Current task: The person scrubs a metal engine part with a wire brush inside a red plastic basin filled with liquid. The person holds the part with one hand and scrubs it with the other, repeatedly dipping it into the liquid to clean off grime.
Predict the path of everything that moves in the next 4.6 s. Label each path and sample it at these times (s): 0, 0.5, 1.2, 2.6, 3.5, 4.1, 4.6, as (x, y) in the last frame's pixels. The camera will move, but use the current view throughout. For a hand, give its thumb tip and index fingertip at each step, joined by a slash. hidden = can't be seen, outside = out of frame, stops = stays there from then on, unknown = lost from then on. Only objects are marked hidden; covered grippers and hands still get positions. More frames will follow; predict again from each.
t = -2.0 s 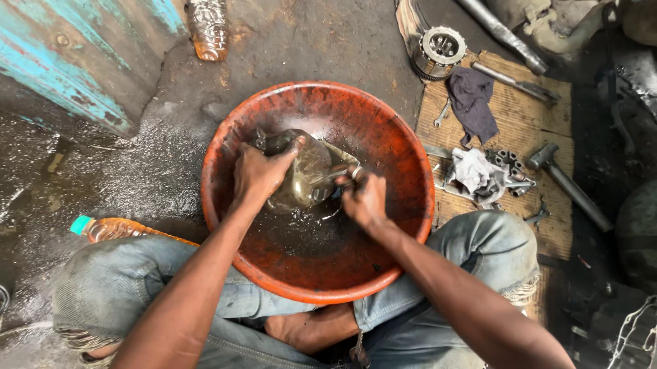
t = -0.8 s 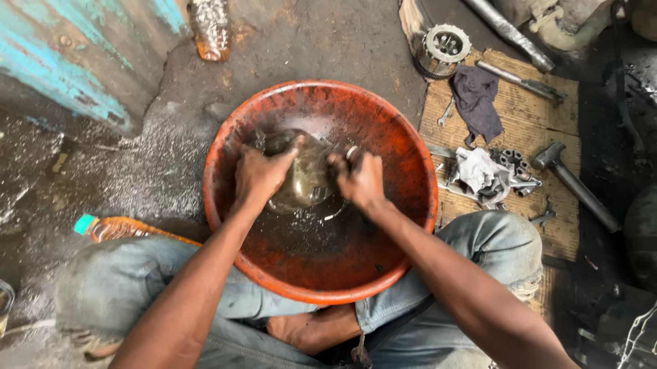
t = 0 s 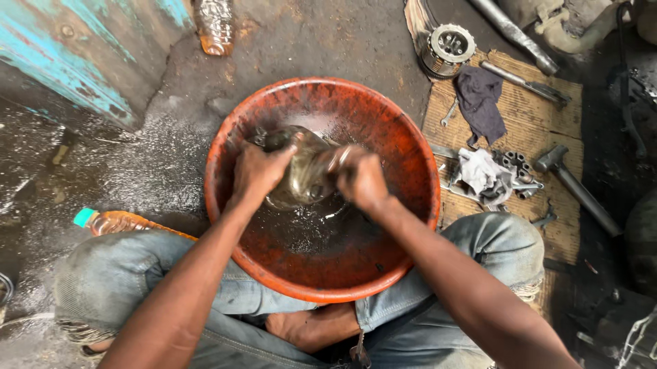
metal engine cover: (302, 169) (311, 172) (310, 166) (308, 169) (307, 170) (316, 187) (337, 172)
small rectangular wire brush: (326, 167) (339, 142) (341, 152) (342, 172) (346, 174) hidden hidden
left hand: (298, 147)/(261, 151) (305, 152)/(245, 137) (311, 138)/(251, 132) (302, 139)/(245, 137) (300, 139)/(253, 141) (287, 147)/(289, 164) (321, 179)/(316, 122)
right hand: (344, 169)/(328, 163) (343, 140)/(339, 134) (348, 144)/(341, 137) (352, 172)/(337, 164) (354, 180)/(331, 167) (369, 177)/(376, 169) (373, 163)/(365, 152)

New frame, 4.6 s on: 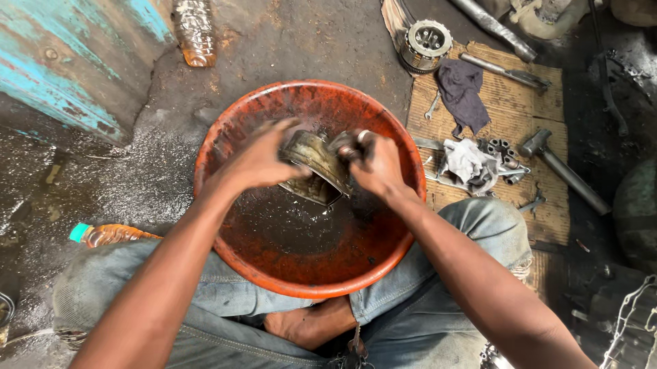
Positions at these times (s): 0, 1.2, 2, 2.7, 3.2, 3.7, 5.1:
metal engine cover: (316, 166) (318, 164) (322, 167) (324, 149) (313, 152) (305, 157) (317, 158)
small rectangular wire brush: hidden (334, 175) (349, 178) hidden hidden hidden (335, 161)
left hand: (301, 175)/(293, 120) (313, 178)/(317, 124) (300, 173)/(316, 124) (311, 176)/(297, 133) (313, 174)/(292, 134) (298, 179)/(270, 141) (337, 183)/(302, 129)
right hand: (350, 155)/(341, 146) (351, 185)/(336, 170) (363, 201)/(353, 170) (345, 152)/(353, 135) (339, 152)/(342, 143) (347, 172)/(351, 162) (352, 164)/(337, 146)

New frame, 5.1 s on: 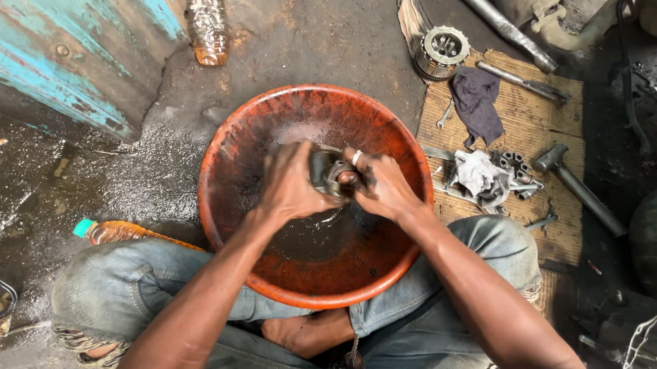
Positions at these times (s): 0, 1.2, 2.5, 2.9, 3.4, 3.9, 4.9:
metal engine cover: (323, 172) (311, 165) (303, 170) (303, 169) (309, 173) (304, 174) (310, 191)
left hand: (343, 199)/(309, 142) (316, 191)/(295, 144) (303, 195)/(291, 149) (308, 195)/(297, 148) (304, 197)/(291, 149) (306, 205)/(289, 146) (305, 233)/(298, 154)
right hand: (359, 180)/(344, 161) (336, 170)/(346, 161) (342, 179)/(324, 154) (332, 174)/(328, 165) (345, 182)/(329, 165) (335, 174)/(322, 147) (340, 185)/(348, 173)

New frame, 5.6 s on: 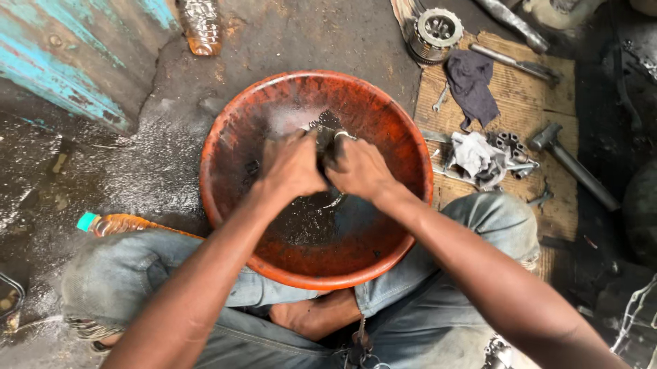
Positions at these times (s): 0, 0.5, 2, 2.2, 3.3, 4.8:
left hand: (318, 181)/(313, 142) (324, 188)/(316, 138) (321, 187)/(317, 142) (321, 186)/(316, 141) (319, 190)/(310, 144) (327, 189)/(328, 157)
right hand: (329, 162)/(340, 159) (349, 144)/(353, 137) (352, 167)/(333, 161) (355, 170)/(332, 158) (355, 168)/(334, 159) (347, 158)/(352, 148)

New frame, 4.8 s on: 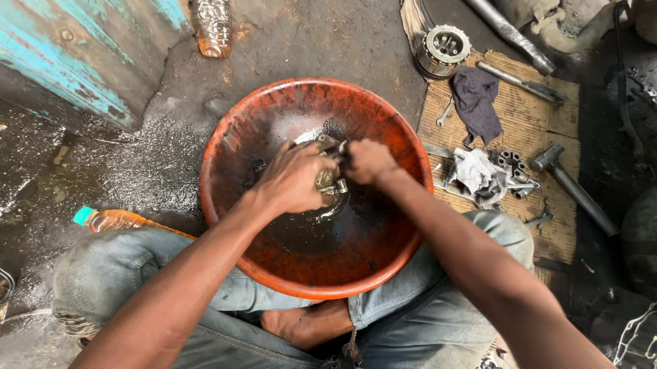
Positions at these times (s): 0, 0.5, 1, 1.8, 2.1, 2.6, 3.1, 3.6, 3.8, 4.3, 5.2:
metal engine cover: (328, 176) (328, 173) (324, 167) (331, 159) (299, 184) (307, 163) (304, 167) (307, 169) (304, 167) stops
small rectangular wire brush: hidden hidden hidden (353, 154) (352, 150) (352, 143) (314, 174) (322, 179) (316, 176) (321, 170) (353, 199)
left hand: (330, 203)/(332, 170) (328, 197)/(326, 182) (326, 184)/(314, 131) (319, 178)/(305, 129) (264, 164)/(258, 113) (297, 184)/(277, 135) (290, 196)/(285, 155) (290, 192)/(282, 151) (291, 191)/(282, 146) (287, 191)/(281, 150) (300, 197)/(276, 140)
right hand: (350, 170)/(356, 161) (345, 173)/(355, 171) (337, 174)/(336, 164) (362, 158)/(361, 145) (352, 168)/(357, 166) (347, 151)/(349, 149) (314, 173)/(314, 166) (317, 190)/(312, 180) (320, 185)/(311, 177) (332, 179)/(320, 174) (362, 166)/(364, 146)

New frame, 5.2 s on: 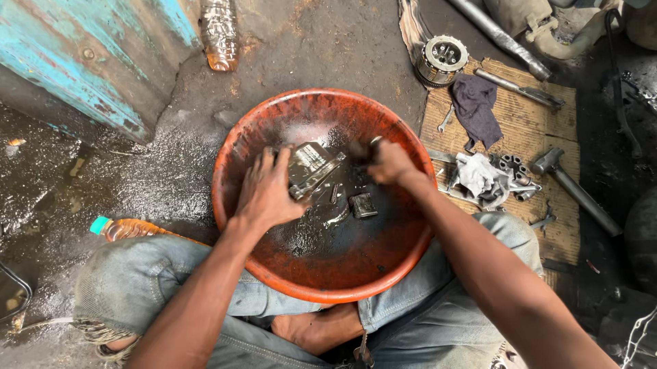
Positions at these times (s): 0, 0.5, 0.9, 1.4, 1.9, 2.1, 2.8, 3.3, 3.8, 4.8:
flat metal scraper blade: (357, 151) (328, 144) (322, 136) (317, 122) (315, 120) (319, 122) (315, 126) (323, 130) (335, 147) (352, 159)
left hand: (311, 199)/(288, 144) (325, 195)/(308, 147) (319, 193)/(311, 163) (322, 191)/(316, 159) (329, 192)/(315, 154) (327, 192)/(316, 157) (325, 194)/(319, 160) (321, 194)/(316, 164) (326, 194)/(305, 144) (327, 194)/(304, 149)
right hand: (369, 169)/(371, 149) (317, 165)/(316, 157) (322, 159)/(319, 157) (322, 146)/(315, 144) (317, 147)/(322, 148) (325, 148)/(323, 149) (329, 158)/(318, 155) (325, 157)/(326, 159) (324, 168)/(336, 170) (321, 172)/(325, 180)

